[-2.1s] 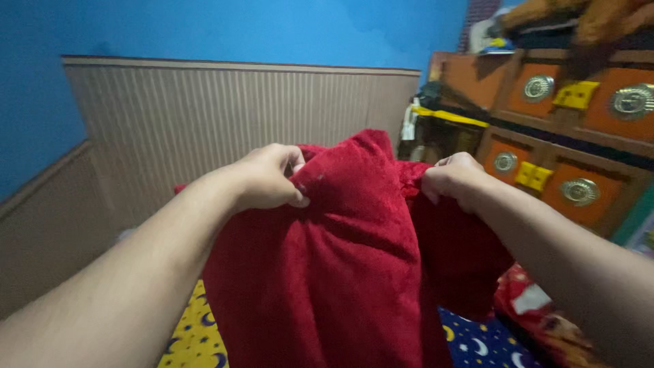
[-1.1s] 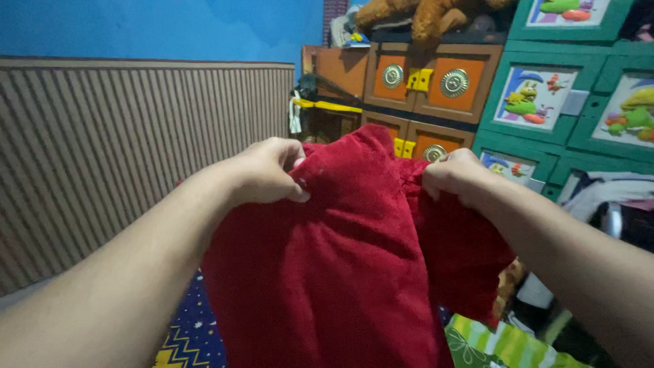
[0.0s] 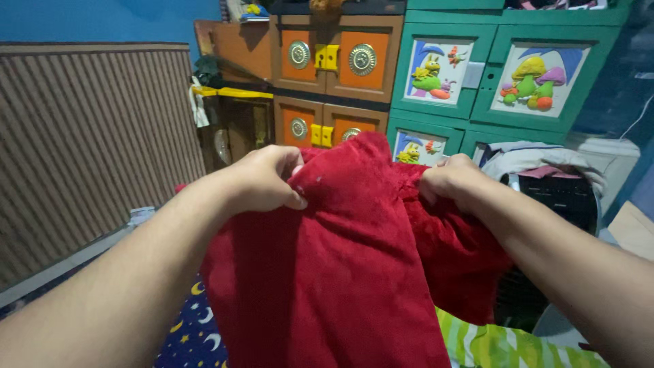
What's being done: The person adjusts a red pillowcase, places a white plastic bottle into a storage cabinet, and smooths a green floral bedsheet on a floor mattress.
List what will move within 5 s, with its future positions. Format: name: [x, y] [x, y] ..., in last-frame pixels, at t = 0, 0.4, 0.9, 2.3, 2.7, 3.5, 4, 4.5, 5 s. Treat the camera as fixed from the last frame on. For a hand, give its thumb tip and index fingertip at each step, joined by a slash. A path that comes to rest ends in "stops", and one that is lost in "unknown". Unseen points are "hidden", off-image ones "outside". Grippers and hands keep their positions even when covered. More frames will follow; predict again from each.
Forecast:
red plush pillow: [319, 271] [379, 214] [410, 185] [404, 143] [400, 145] [398, 132] [416, 140] [404, 159] [404, 159]
red plush pillow: [455, 245] [481, 217] [509, 206] [480, 173] [471, 184] [437, 181] hidden hidden hidden
left hand: [303, 206]/[295, 184] [355, 176]/[350, 157] [391, 156]/[389, 139] [397, 130]/[395, 117] [391, 134]/[388, 123] [387, 125]/[385, 117] [404, 116]/[407, 115] [386, 128]/[380, 127] [340, 135]/[330, 132]
right hand: [431, 198]/[435, 187] [463, 177]/[464, 171] [496, 167]/[496, 162] [473, 141]/[471, 141] [465, 154]/[466, 151] [414, 143]/[406, 145] [431, 133]/[424, 142] [397, 142]/[399, 150] [349, 132]/[345, 138]

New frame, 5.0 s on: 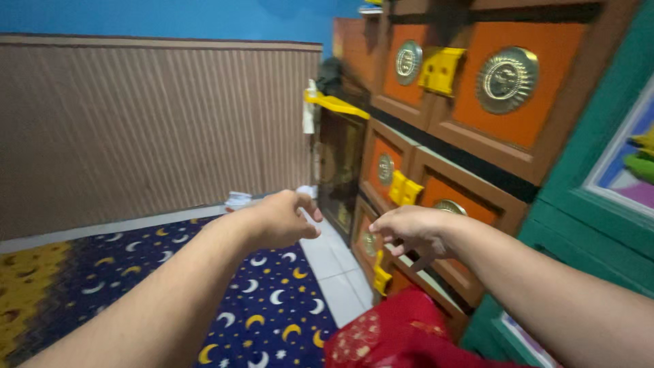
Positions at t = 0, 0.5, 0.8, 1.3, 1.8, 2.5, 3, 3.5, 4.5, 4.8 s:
left hand: [315, 236]/[313, 221] [168, 231]/[172, 218] [85, 237]/[93, 223] outside outside outside outside outside outside outside
right hand: [373, 228]/[375, 230] [272, 205]/[277, 213] [223, 186]/[227, 193] [144, 193]/[153, 198] [131, 185]/[140, 192] [114, 195]/[122, 201] [113, 239]/[128, 243] [77, 256]/[93, 261] [24, 211]/[34, 219] outside

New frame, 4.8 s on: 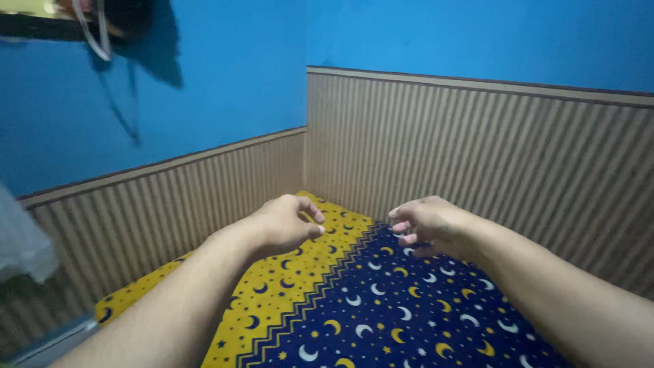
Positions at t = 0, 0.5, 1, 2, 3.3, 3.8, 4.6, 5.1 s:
left hand: [320, 232]/[318, 223] [270, 198]/[266, 194] [164, 185]/[161, 182] outside outside outside outside outside
right hand: [394, 215]/[392, 222] [326, 177]/[325, 183] [234, 165]/[239, 173] [80, 171]/[90, 179] outside/[3, 173] outside outside outside

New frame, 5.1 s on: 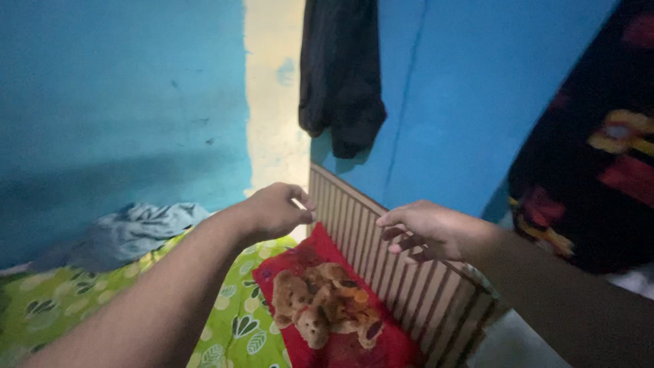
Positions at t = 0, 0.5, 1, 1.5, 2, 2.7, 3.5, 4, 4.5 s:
left hand: [310, 218]/[309, 212] [313, 211]/[306, 207] [315, 220]/[306, 216] [293, 193]/[288, 192] [277, 160]/[274, 162] [275, 159]/[273, 161] [284, 181]/[279, 182] [283, 221]/[275, 219] [302, 295]/[296, 294]
right hand: [381, 219]/[386, 232] [363, 198]/[364, 208] [355, 192]/[350, 201] [337, 185]/[335, 194] [317, 164]/[319, 173] [313, 160]/[316, 168] [322, 177]/[324, 181] [319, 210]/[320, 219] [331, 277]/[335, 278]

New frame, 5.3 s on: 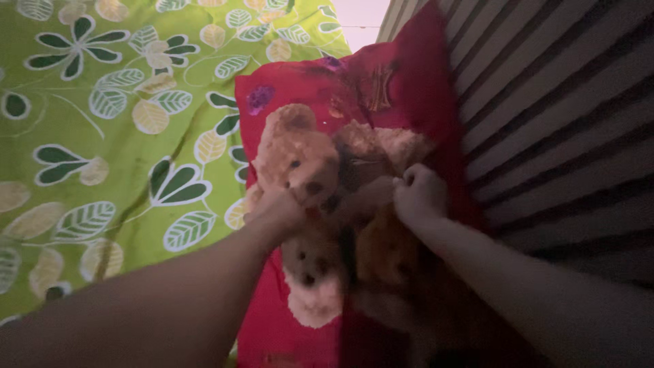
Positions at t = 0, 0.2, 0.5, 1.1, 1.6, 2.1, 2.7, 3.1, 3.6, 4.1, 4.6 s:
red teddy bear print pillow: [349, 225] [352, 217] [326, 210] hidden hidden hidden hidden hidden hidden hidden hidden
left hand: [322, 204]/[309, 195] [309, 201]/[290, 195] [259, 169]/[252, 168] outside unknown
right hand: [397, 181]/[404, 185] [407, 162]/[413, 169] [398, 124]/[407, 132] outside outside unknown

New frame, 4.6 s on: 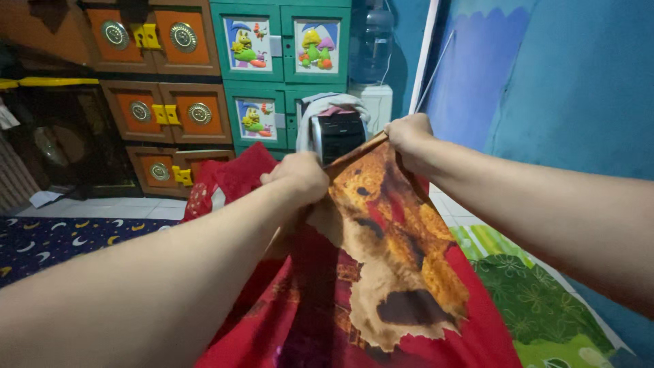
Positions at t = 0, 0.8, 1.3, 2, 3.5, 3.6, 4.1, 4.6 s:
red teddy bear print pillow: [353, 250] [274, 198] [250, 190] [255, 167] [264, 124] [262, 122] [254, 105] [252, 107]
left hand: [316, 178]/[314, 172] [241, 136]/[245, 130] [221, 130]/[224, 127] [224, 121]/[226, 117] [242, 101]/[244, 104] [242, 101]/[246, 103] [234, 87]/[236, 90] [238, 92]/[241, 93]
right hand: [388, 128]/[389, 135] [317, 104]/[322, 109] [296, 103]/[299, 109] [283, 102]/[288, 108] [266, 84]/[271, 89] [265, 82]/[269, 88] [252, 67]/[255, 70] [246, 78]/[251, 81]

